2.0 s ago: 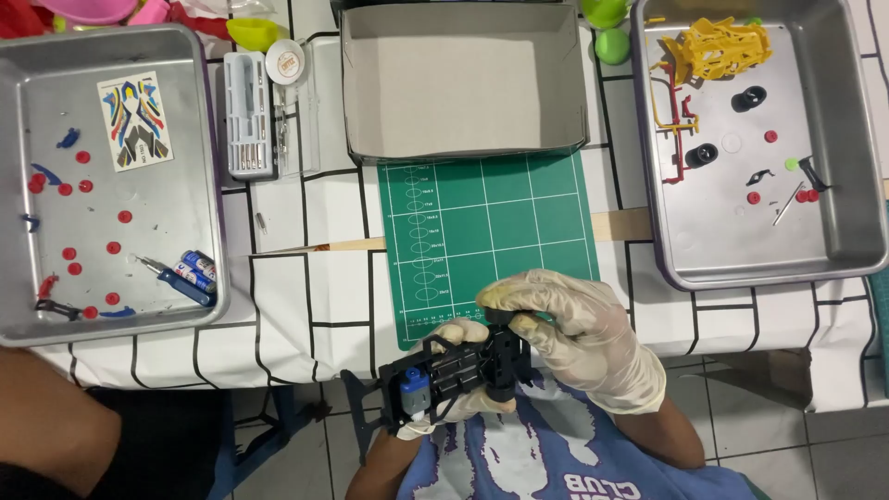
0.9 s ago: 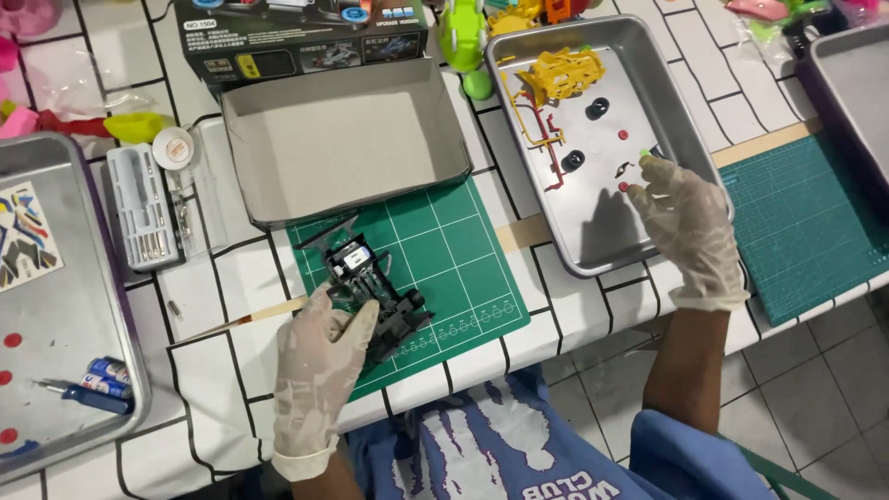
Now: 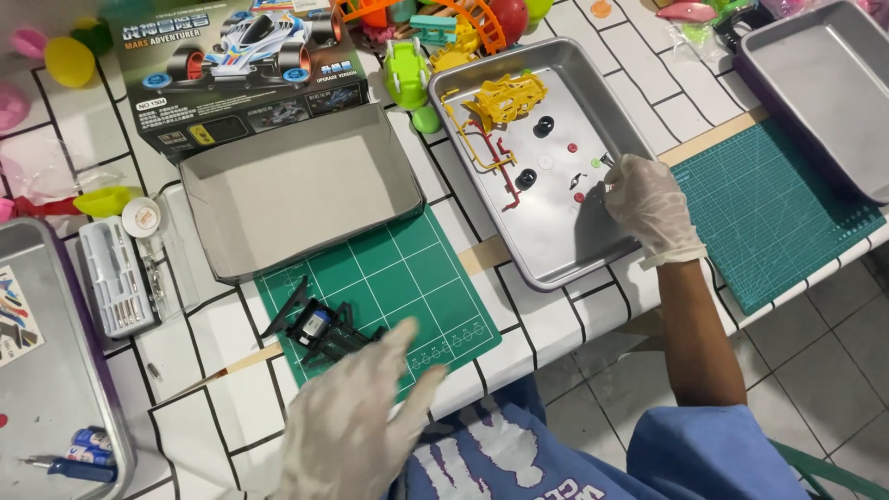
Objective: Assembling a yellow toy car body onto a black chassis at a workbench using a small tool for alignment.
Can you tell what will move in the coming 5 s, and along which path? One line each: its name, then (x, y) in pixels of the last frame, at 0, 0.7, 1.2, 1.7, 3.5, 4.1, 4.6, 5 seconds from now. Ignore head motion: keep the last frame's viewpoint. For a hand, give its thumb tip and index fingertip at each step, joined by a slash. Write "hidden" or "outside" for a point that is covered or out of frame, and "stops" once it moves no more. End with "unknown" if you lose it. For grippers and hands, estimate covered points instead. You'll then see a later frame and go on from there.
black toy wheel: (526, 179) (540, 163) (408, 313) (346, 417) (354, 422) (262, 413) (422, 399) (438, 364)
thin metal axle: hidden hidden (408, 344) hidden hidden (268, 406) (373, 350) (404, 319)
left hand: (446, 374)/(408, 321) (539, 177)/(536, 162) (401, 320)/(421, 286) (341, 435)/(349, 387) (350, 421)/(360, 389) (286, 422)/(256, 392) (415, 411)/(413, 389) (344, 363)/(259, 347)
right hand: (618, 198)/(606, 185) (624, 173)/(609, 158) (460, 351)/(429, 360) (382, 430)/(370, 429) (367, 419)/(381, 440) (379, 389)/(334, 383) (408, 422)/(395, 375) (441, 358)/(425, 358)

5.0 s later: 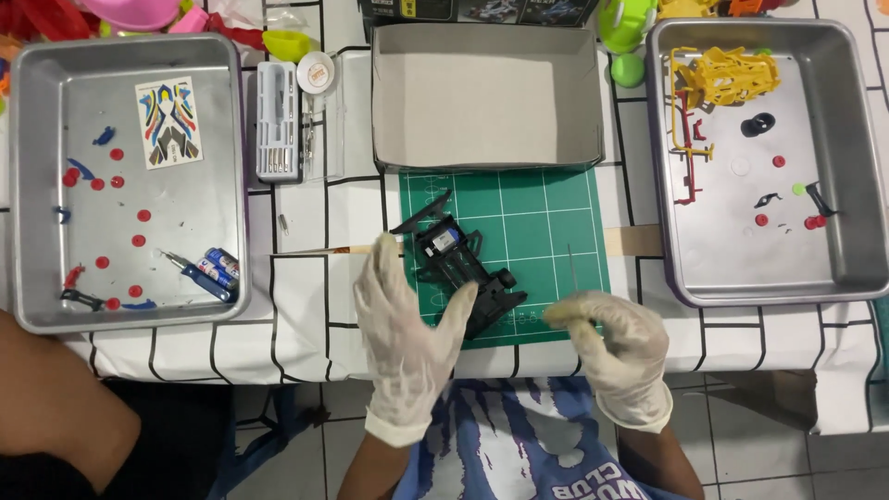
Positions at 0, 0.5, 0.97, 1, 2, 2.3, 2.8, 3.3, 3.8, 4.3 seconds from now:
black toy car chassis: (460, 267) (494, 262) (498, 256) (498, 255) (508, 277) (505, 274) (492, 270) (491, 267) (491, 275) (489, 276)
black toy wheel: (577, 330) (598, 301) (615, 277) (616, 278) (570, 267) (554, 261) (550, 257) (551, 255) (555, 256) (547, 253)
thin metal axle: (572, 272) (579, 269) (586, 272) (579, 273) (540, 258) (523, 251) (522, 250) (524, 246) stops
left hand: (475, 288)/(400, 240) (534, 281)/(437, 206) (513, 280)/(470, 209) (514, 283)/(473, 212) (538, 298)/(492, 226) (533, 294)/(487, 224) (513, 297)/(464, 223) (442, 288)/(418, 233) (504, 337)/(458, 241) (501, 321)/(457, 238)
right hand: (572, 325)/(558, 317) (602, 283)/(603, 263) (588, 277)/(608, 257) (589, 277)/(608, 258) (553, 265)/(563, 247) (536, 266)/(545, 246) (539, 262)/(547, 242) stops

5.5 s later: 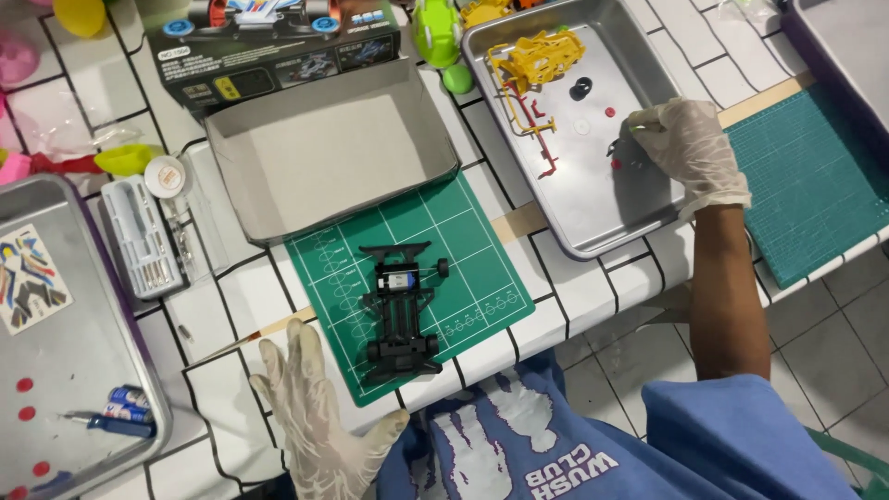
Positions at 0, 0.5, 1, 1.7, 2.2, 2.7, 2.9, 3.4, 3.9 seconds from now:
small light green gear: (632, 129) (644, 121) (459, 332) (347, 308) (378, 263) stops
left hand: (403, 409)/(301, 334) (393, 387)/(324, 337) (464, 354)/(448, 329) (364, 320)/(353, 310) (371, 262)/(376, 250) (384, 273)/(376, 254) (389, 270)/(377, 247) (401, 257)/(382, 251) (392, 263)/(377, 241)
right hand: (636, 133)/(625, 120) (658, 117)/(643, 113) (477, 328)/(468, 324) (454, 281)/(452, 258) (439, 273)/(434, 246) (446, 267)/(442, 244) stops

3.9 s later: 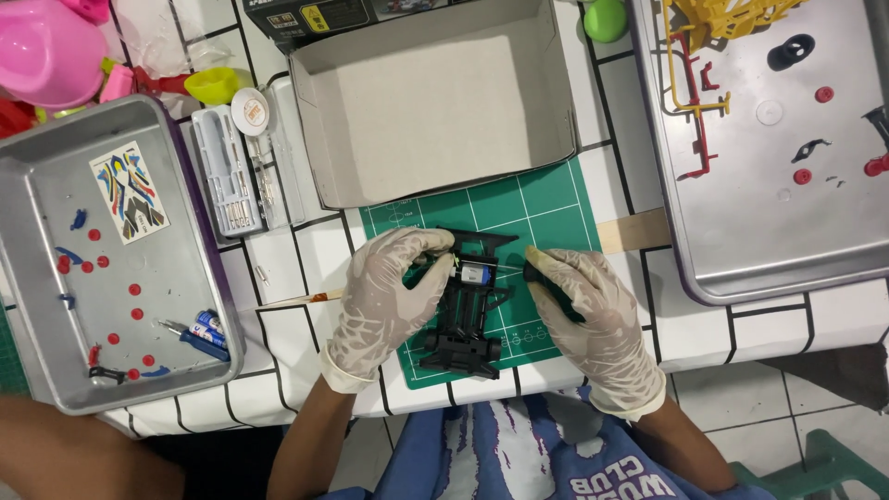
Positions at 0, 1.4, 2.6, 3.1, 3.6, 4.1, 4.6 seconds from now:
left hand: (467, 265)/(456, 235) (454, 267)/(454, 263) (452, 267)/(452, 251) (452, 265)/(453, 247) (451, 280)/(446, 254) (464, 293)/(452, 258) (463, 289)/(450, 257)

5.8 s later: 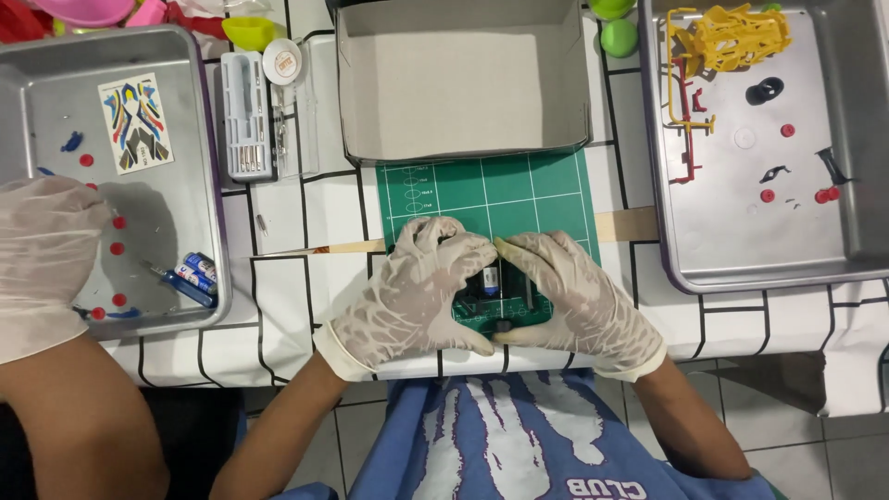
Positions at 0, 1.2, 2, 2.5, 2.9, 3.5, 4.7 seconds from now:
black toy car chassis: (469, 283) (472, 287) (478, 273) (456, 271) (456, 293) stops
black toy wheel: (503, 328) (503, 310) (481, 309) (481, 309) (479, 324) stops
black toy wheel: (764, 92) (764, 92) (764, 92) (798, 72) (533, 242) (508, 255) (507, 254)
small light green gear: hidden hidden (495, 263) (495, 263) (493, 280) stops
left hand: (499, 356)/(486, 255) (498, 317)/(475, 249) (499, 331)/(506, 242) (475, 322)/(455, 236) (485, 325)/(463, 256) (481, 328)/(465, 249) (485, 332)/(468, 244)
right hand: (489, 338)/(497, 245) (507, 315)/(498, 252) (857, 154)/(842, 142) (798, 83)/(798, 62) (537, 259)/(544, 230) (504, 269)/(505, 246) (502, 267)/(503, 247)

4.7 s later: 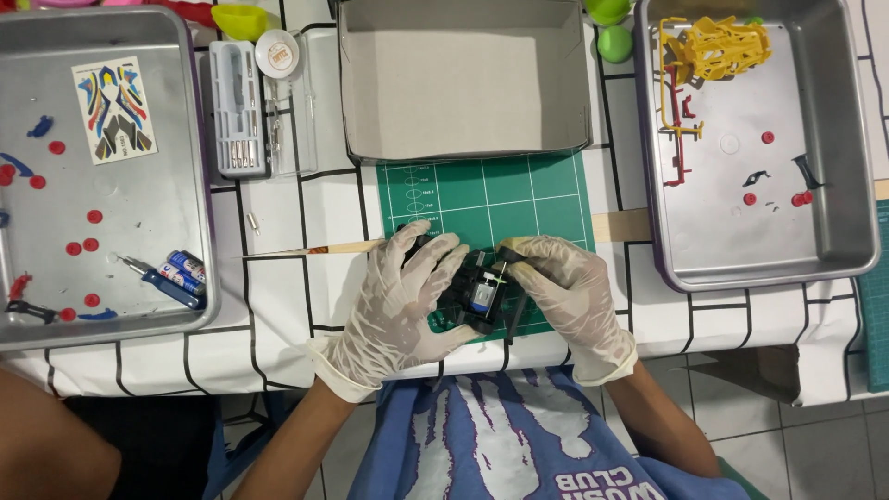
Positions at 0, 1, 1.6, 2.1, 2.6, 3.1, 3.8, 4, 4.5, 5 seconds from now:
left hand: (491, 332)/(473, 244) (487, 327)/(469, 251) (485, 311)/(460, 242) (486, 328)/(465, 249) (484, 325)/(465, 249) (472, 325)/(460, 258) (486, 306)/(464, 244) (490, 325)/(463, 246) (451, 327)/(409, 228) (449, 317)/(415, 236)
right hand: (507, 267)/(507, 248) (508, 264)/(507, 248) (516, 260)/(516, 246) (511, 263)/(513, 246) (506, 264)/(504, 248) (504, 264)/(503, 247) (503, 266)/(499, 250) (508, 269)/(498, 242) (490, 335)/(498, 239) (496, 327)/(495, 240)

